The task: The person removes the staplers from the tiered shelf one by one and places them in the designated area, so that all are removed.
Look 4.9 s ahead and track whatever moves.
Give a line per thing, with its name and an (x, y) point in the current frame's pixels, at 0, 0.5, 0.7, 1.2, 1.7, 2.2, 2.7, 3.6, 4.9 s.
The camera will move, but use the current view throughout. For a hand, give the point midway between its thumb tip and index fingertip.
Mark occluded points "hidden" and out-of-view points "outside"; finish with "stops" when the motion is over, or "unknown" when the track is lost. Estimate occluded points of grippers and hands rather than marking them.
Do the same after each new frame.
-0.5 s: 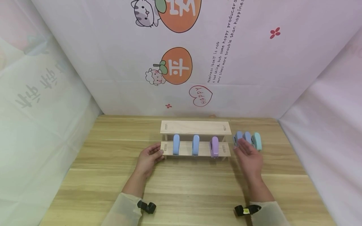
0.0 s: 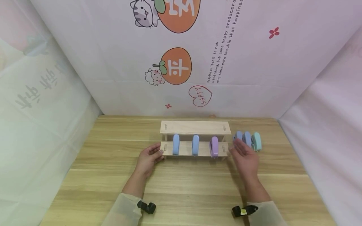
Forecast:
right hand: (237, 143) (232, 143) (231, 144) (229, 145) (226, 145) (222, 146) (219, 145) (217, 146) (224, 147)

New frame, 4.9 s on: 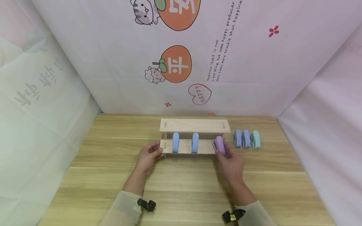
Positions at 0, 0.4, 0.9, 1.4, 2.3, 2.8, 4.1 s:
purple stapler: (219, 146) (223, 146) (227, 146) (231, 147) (236, 149) (239, 150) (242, 153)
right hand: (223, 146) (228, 146) (232, 146) (235, 147) (240, 149) (243, 150) (246, 153)

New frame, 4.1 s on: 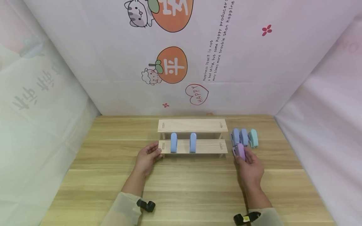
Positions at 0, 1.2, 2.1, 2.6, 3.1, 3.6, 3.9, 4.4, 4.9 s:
right hand: (244, 152) (243, 153) (245, 149) (243, 146) (236, 145) (228, 142) (226, 142) (222, 143) (215, 143)

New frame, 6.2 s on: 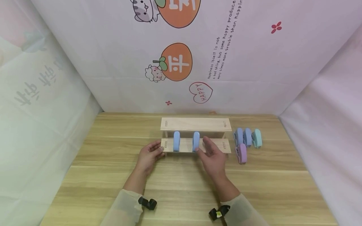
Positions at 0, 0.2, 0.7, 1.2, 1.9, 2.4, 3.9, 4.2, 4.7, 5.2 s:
light blue stapler: (196, 141) (196, 141) (196, 141) (195, 141) (195, 141) (196, 142) (205, 142) (207, 142) (213, 142) (217, 142)
right hand: (204, 143) (203, 143) (199, 142) (198, 141) (198, 142) (199, 142) (209, 142) (212, 143) (218, 143) (222, 142)

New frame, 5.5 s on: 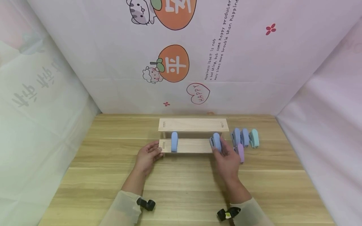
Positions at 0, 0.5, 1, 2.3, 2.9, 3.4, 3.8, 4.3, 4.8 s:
light blue stapler: (216, 143) (218, 142) (220, 143) (230, 144) (236, 144) (242, 146) (246, 147) (249, 148) (251, 149)
right hand: (221, 142) (222, 142) (224, 143) (234, 144) (240, 144) (246, 146) (249, 147) (253, 148) (256, 148)

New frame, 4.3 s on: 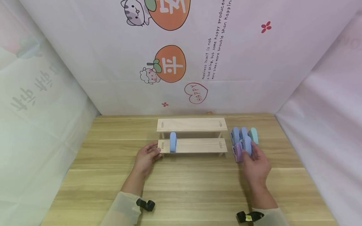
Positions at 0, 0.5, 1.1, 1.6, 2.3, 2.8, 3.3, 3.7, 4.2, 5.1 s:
right hand: (252, 146) (254, 147) (255, 149) (254, 150) (253, 152) (254, 152) (257, 149) (254, 147) (248, 146) (238, 145)

